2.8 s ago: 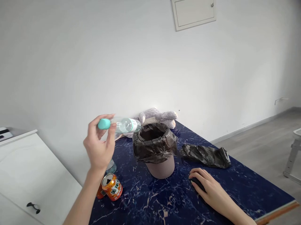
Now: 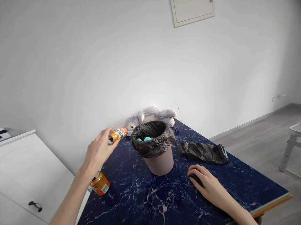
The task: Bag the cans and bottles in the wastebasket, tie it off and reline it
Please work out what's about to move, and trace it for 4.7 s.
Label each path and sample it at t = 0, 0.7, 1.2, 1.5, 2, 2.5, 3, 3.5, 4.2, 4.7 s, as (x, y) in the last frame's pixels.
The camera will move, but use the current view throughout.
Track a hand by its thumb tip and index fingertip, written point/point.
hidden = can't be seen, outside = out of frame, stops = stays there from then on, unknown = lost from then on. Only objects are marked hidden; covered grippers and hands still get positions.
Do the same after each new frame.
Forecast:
orange soda can: (118, 134) (150, 136) stops
orange soda can: (100, 184) (100, 184) (105, 181) (108, 182) (119, 131) (155, 129) stops
left hand: (118, 139)/(115, 128) (119, 141)/(114, 139) (113, 165)/(110, 171) (114, 163)/(109, 174) (108, 121)/(113, 125) (122, 130)/(127, 132) (131, 169)/(129, 164) stops

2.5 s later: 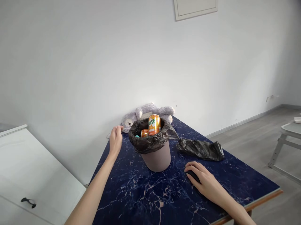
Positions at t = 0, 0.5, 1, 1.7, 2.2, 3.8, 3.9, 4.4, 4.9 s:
black trash bag: (152, 138) (152, 138) (152, 138) (152, 138) (152, 138) (143, 130) (138, 126) (142, 128) (143, 125)
left hand: (119, 127)/(123, 128) (127, 166)/(126, 161) (126, 167)/(125, 162) (126, 167)/(125, 162) (126, 168)/(125, 162) (117, 124)/(113, 127) (112, 124)/(106, 128) (117, 133)/(117, 133) (128, 125)/(129, 122)
right hand: (188, 173)/(186, 174) (188, 173)/(186, 173) (187, 175)/(185, 175) (186, 176)/(185, 177) (186, 176)/(184, 177) (166, 115)/(171, 108) (167, 110)/(174, 104) (172, 118)/(174, 116) (163, 115)/(162, 114)

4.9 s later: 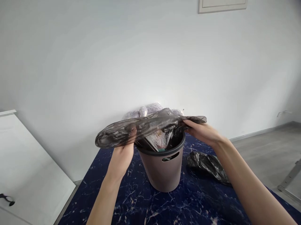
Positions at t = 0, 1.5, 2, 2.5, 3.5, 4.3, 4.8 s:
black trash bag: (156, 131) (160, 135) (160, 138) (165, 156) (155, 138) (157, 148) (163, 146)
right hand: (182, 120)/(179, 118) (181, 120)/(170, 117) (192, 105)/(187, 116) (165, 144)/(157, 125) (165, 130)/(165, 145) (158, 161)/(151, 124) (158, 137)/(153, 152)

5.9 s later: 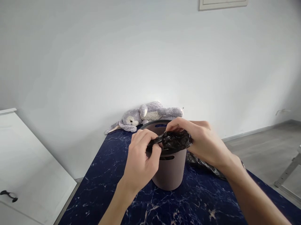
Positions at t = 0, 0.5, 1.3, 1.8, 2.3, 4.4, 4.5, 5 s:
black trash bag: (168, 142) (164, 149) (161, 141) (161, 143) (161, 139) (220, 111) (204, 117) (184, 135)
mauve wastebasket with dark rim: (167, 162) (167, 162) (167, 162) (167, 162) (167, 162) (165, 161) (164, 161) (148, 152)
left hand: (155, 142)/(159, 150) (158, 133)/(166, 134) (143, 127)/(142, 130) (160, 136)/(158, 132) (150, 131)/(153, 131) (139, 137)/(145, 124) (139, 137)/(144, 123) (128, 137)/(130, 121)
right hand: (177, 134)/(167, 134) (168, 134)/(166, 143) (174, 150)/(162, 143) (161, 142)/(160, 146) (167, 137)/(163, 132) (248, 98)/(249, 101) (226, 102)/(226, 104) (198, 120)/(197, 123)

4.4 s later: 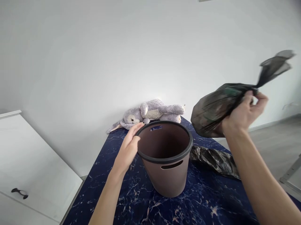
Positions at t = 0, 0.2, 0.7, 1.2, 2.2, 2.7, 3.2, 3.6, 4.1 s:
black trash bag: (222, 108) (206, 114) (186, 132) (187, 134) stops
black trash bag: (214, 161) (214, 161) (214, 161) (214, 161) (214, 161) (215, 168) outside outside outside
mauve wastebasket with dark rim: (166, 159) (164, 159) (149, 151) (149, 150) (148, 147) stops
left hand: (139, 136)/(145, 123) (138, 136)/(143, 122) (128, 136)/(129, 120) (128, 130)/(130, 121) (193, 182)/(186, 190) (177, 204)/(168, 215) (170, 186)/(174, 193) (175, 191)/(169, 202) (174, 195)/(167, 207)
right hand: (251, 93)/(252, 96) (228, 98)/(228, 100) (200, 118)/(198, 121) (205, 122)/(208, 122) (189, 147)/(191, 148) (211, 169)/(212, 165) (209, 206)/(201, 183) (216, 200)/(209, 193) (195, 213)/(197, 200)

